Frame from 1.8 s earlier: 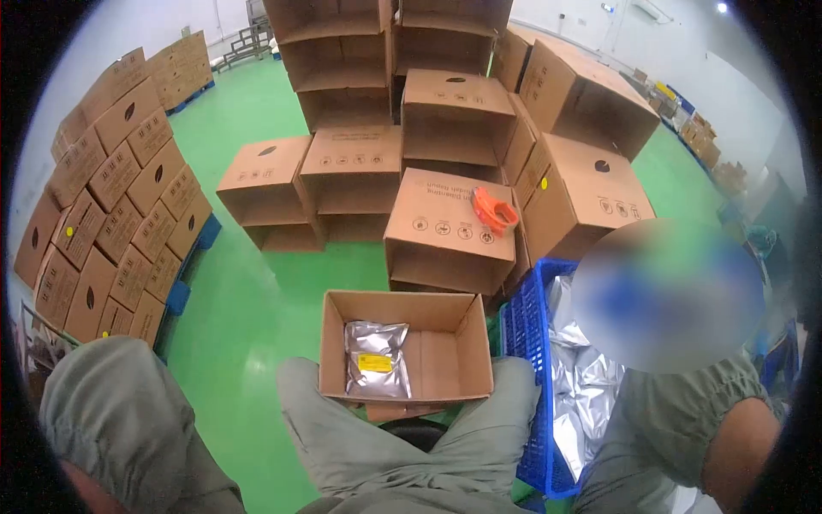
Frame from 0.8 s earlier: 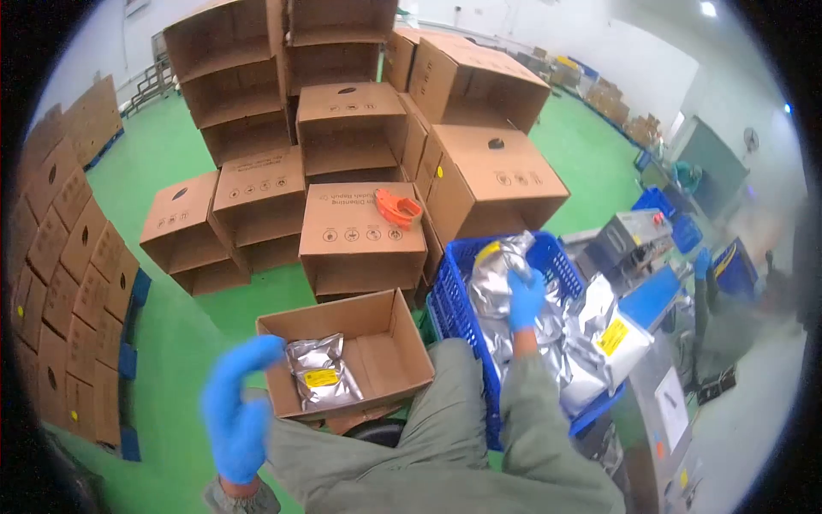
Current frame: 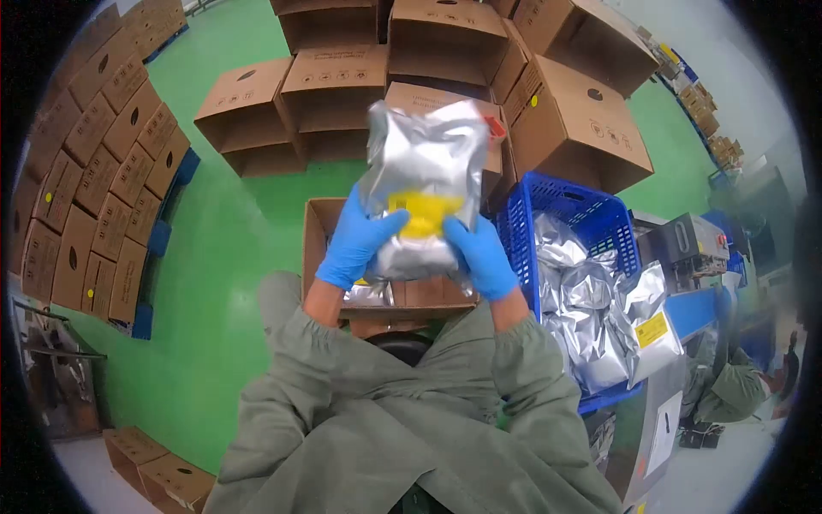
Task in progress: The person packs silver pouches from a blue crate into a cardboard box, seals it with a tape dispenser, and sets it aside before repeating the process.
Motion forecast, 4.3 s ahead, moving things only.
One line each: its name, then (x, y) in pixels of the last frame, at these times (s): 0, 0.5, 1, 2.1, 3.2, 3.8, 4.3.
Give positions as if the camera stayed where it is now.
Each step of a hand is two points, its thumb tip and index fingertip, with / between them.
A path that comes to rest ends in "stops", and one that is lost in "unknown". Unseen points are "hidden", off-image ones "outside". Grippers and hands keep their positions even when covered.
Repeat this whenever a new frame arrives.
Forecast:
silver pouch with yellow label: (424, 190) (421, 176) (417, 274) stops
silver pouch with yellow label: (647, 321) (647, 321) (647, 321) (442, 174) (364, 250) (365, 261) (365, 261)
silver pouch with yellow label: hidden hidden (705, 288) (705, 288) (648, 302) (632, 238) (463, 149)
left hand: (404, 225)/(396, 189) (402, 225)/(396, 202) (391, 285)/(382, 281) (439, 246)/(436, 226) (369, 292)/(369, 282) (504, 321)/(513, 307) (413, 219)/(392, 179)
right hand: (444, 238)/(447, 208) (455, 203)/(467, 186) (500, 274)/(509, 256) (498, 303)/(519, 277) (661, 343)/(675, 357) (638, 311)/(649, 310) (443, 240)/(477, 201)

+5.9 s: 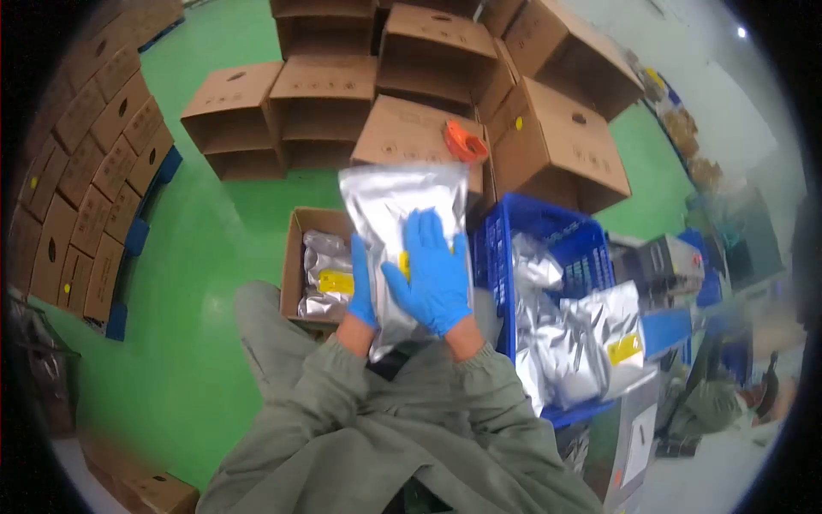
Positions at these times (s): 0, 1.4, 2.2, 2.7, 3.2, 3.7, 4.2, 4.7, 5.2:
cardboard box: (327, 263) (358, 260) (346, 243) (351, 246) (348, 243) (346, 250) (343, 247) stops
orange tape dispenser: (465, 141) (465, 141) (465, 141) (465, 141) (451, 136) (375, 260) (381, 268) (336, 229) (332, 228)
silver pouch with yellow label: (405, 244) (359, 272) (357, 247) (351, 258) hidden hidden hidden hidden hidden
left hand: (346, 235)/(397, 224) (291, 257)/(285, 258) (353, 291)/(337, 250) (339, 227)/(317, 205) (346, 228)/(337, 204) (345, 228)/(338, 206) (357, 242)/(364, 247) (294, 165)/(293, 177) (317, 189)/(310, 192)
right hand: (397, 239)/(425, 192) (437, 287)/(450, 293) (396, 202)/(393, 198) (371, 248)/(375, 229) (447, 150)/(464, 127) (368, 274)/(380, 247) (375, 283)/(386, 252) (336, 238)/(339, 206) (331, 235)/(335, 205)

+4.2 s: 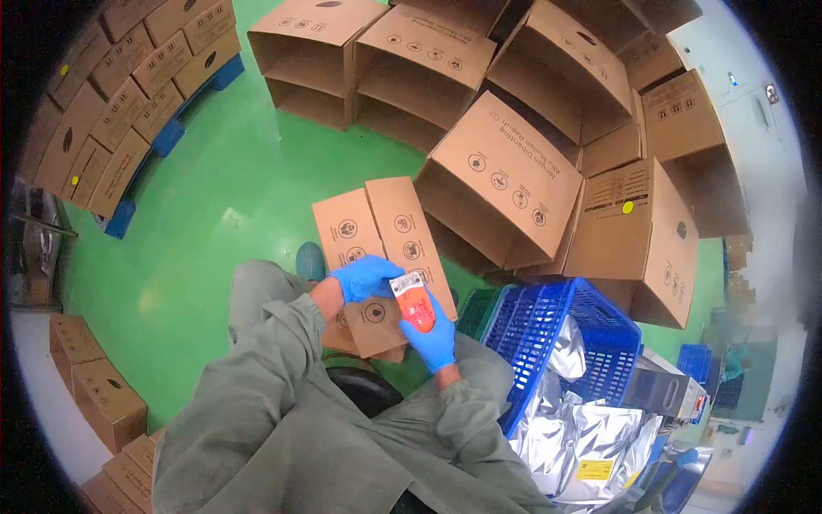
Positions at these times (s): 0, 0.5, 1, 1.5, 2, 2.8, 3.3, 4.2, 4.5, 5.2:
cardboard box: (383, 260) (383, 260) (384, 252) (385, 258) (380, 239) (367, 242) (344, 233) (210, 119) stops
orange tape dispenser: (414, 303) (381, 238) (376, 234) (423, 350) (393, 321) (564, 193) stops
stack of empty cardboard boxes: (360, 67) (360, 67) (360, 67) (360, 67) (360, 67) (360, 67) (360, 67) (360, 67) (383, 69) (356, 90)
left hand: (399, 267)/(404, 274) (358, 138)/(353, 151) (376, 175)/(366, 172) (393, 353)/(416, 313) (374, 321)/(405, 285) (338, 182)/(320, 187) (299, 173)/(280, 192) (430, 163)/(433, 148) (372, 102)/(361, 97) (354, 100)/(349, 98)
right hand: (401, 323)/(426, 290) (377, 256)/(394, 216) (373, 248)/(390, 211) (421, 367)/(434, 329) (387, 335)/(398, 320) (525, 231)/(537, 214) (420, 261)/(398, 259) (554, 220)/(575, 206) (477, 258)/(480, 244) (445, 265)/(448, 255)

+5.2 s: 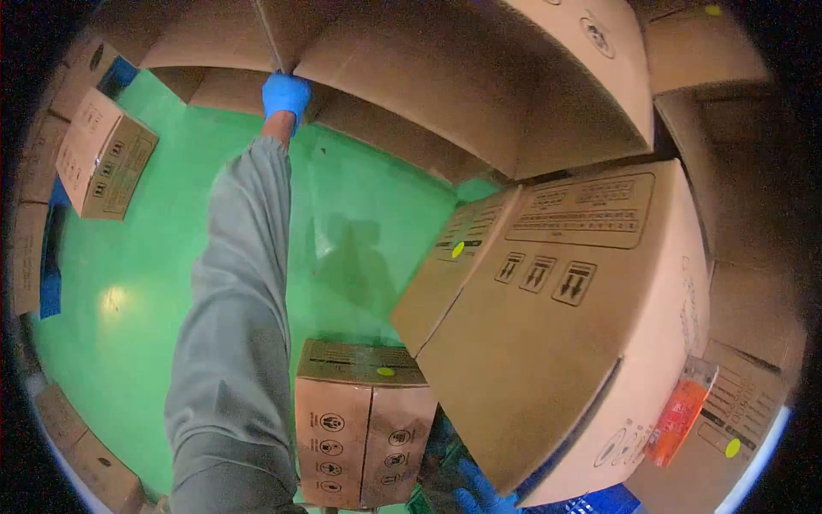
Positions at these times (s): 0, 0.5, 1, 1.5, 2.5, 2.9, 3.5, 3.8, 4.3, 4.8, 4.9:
stack of empty cardboard boxes: (308, 58) (248, 65) (231, 111) (202, 143) (139, 246) stops
cardboard box with leaf logo: hidden hidden hidden (138, 273) outside outside outside outside outside outside outside
left hand: (300, 80)/(292, 75) (220, 142)/(218, 131) (183, 225)/(182, 209) unknown
right hand: (461, 488)/(468, 463) (466, 513)/(474, 485) outside/(456, 500) outside outside unknown

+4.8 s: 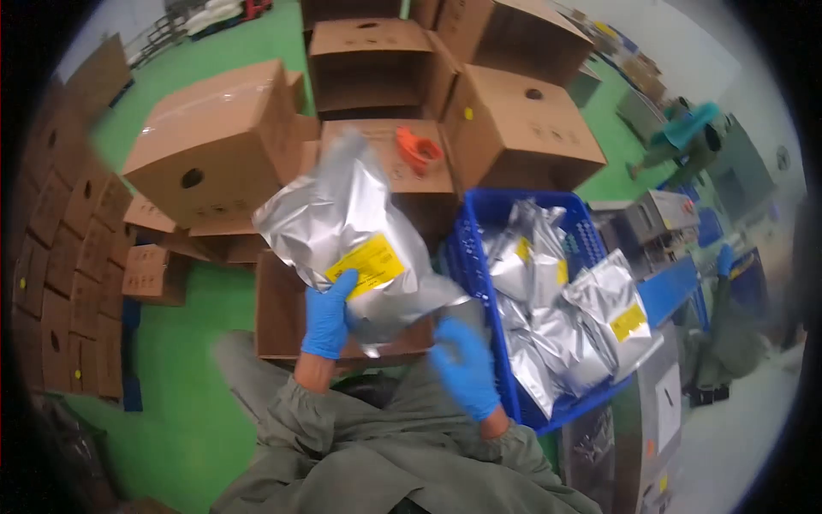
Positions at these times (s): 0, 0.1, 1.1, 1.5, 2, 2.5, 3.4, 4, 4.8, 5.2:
silver pouch with yellow label: (353, 244) (340, 251) (316, 251) (292, 279) (323, 257) (305, 267) (306, 315) stops
silver pouch with yellow label: hidden hidden hidden hidden hidden hidden (667, 295) (659, 290) (330, 207) (338, 235)
left hand: (355, 272)/(352, 253) (330, 277)/(315, 251) (306, 281)/(302, 263) (309, 325)/(297, 289) (285, 315)/(278, 280) (266, 293)/(254, 260) (342, 367)/(334, 345) (344, 368)/(342, 359) (358, 279)/(352, 263) (316, 269)/(300, 248)
right hand: (435, 349)/(451, 322) (403, 310)/(433, 264) (349, 276)/(355, 274) (342, 272)/(339, 269) (412, 227)/(396, 214) (378, 238)/(375, 222) (420, 311)/(425, 296) (639, 334)/(637, 337) (434, 293)/(457, 264) (358, 297)/(377, 265)

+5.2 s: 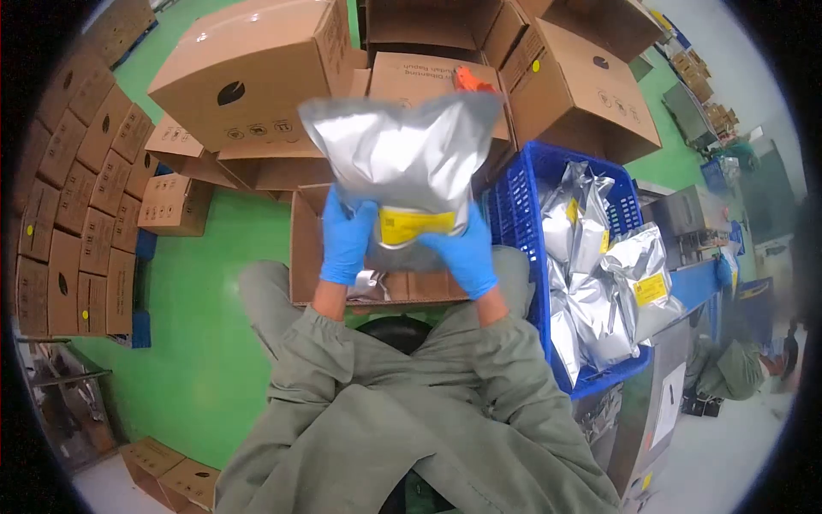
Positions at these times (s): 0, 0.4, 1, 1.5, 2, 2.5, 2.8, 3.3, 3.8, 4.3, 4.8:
silver pouch with yellow label: (405, 173) (418, 259) (418, 259) (418, 259) (418, 259) (418, 259) (418, 259) hidden hidden hidden hidden
silver pouch with yellow label: (641, 279) (641, 279) (656, 265) (364, 164) (353, 249) (356, 254) (356, 239) (356, 239) (356, 239) (356, 239) hidden
silver pouch with yellow label: (592, 225) (592, 225) (592, 225) (592, 225) (592, 225) (592, 216) (612, 210) (445, 166) (425, 238) (433, 266) (433, 266)
silver pouch with yellow label: hidden hidden (674, 268) (674, 268) (674, 268) (674, 268) (674, 268) (674, 268) (674, 268) (652, 286) (566, 252)
left hand: (380, 207)/(361, 183) (395, 275)/(388, 271) (433, 275)/(433, 267) (384, 220)/(373, 191) (348, 268)/(344, 242) (332, 277)/(326, 268) (421, 260)/(419, 238) (412, 240)/(400, 187) (428, 269)/(428, 241) (430, 265)/(428, 243) (363, 218)/(398, 173)
right hand: (423, 242)/(443, 210) (578, 271)/(605, 265) (658, 276)/(668, 270) (457, 245)/(500, 197) (377, 274)/(393, 257) (582, 245)/(607, 249) (604, 238)/(614, 247) (454, 222)/(471, 184) (555, 275)/(579, 256) (657, 314)/(653, 318) (594, 250)/(605, 231)

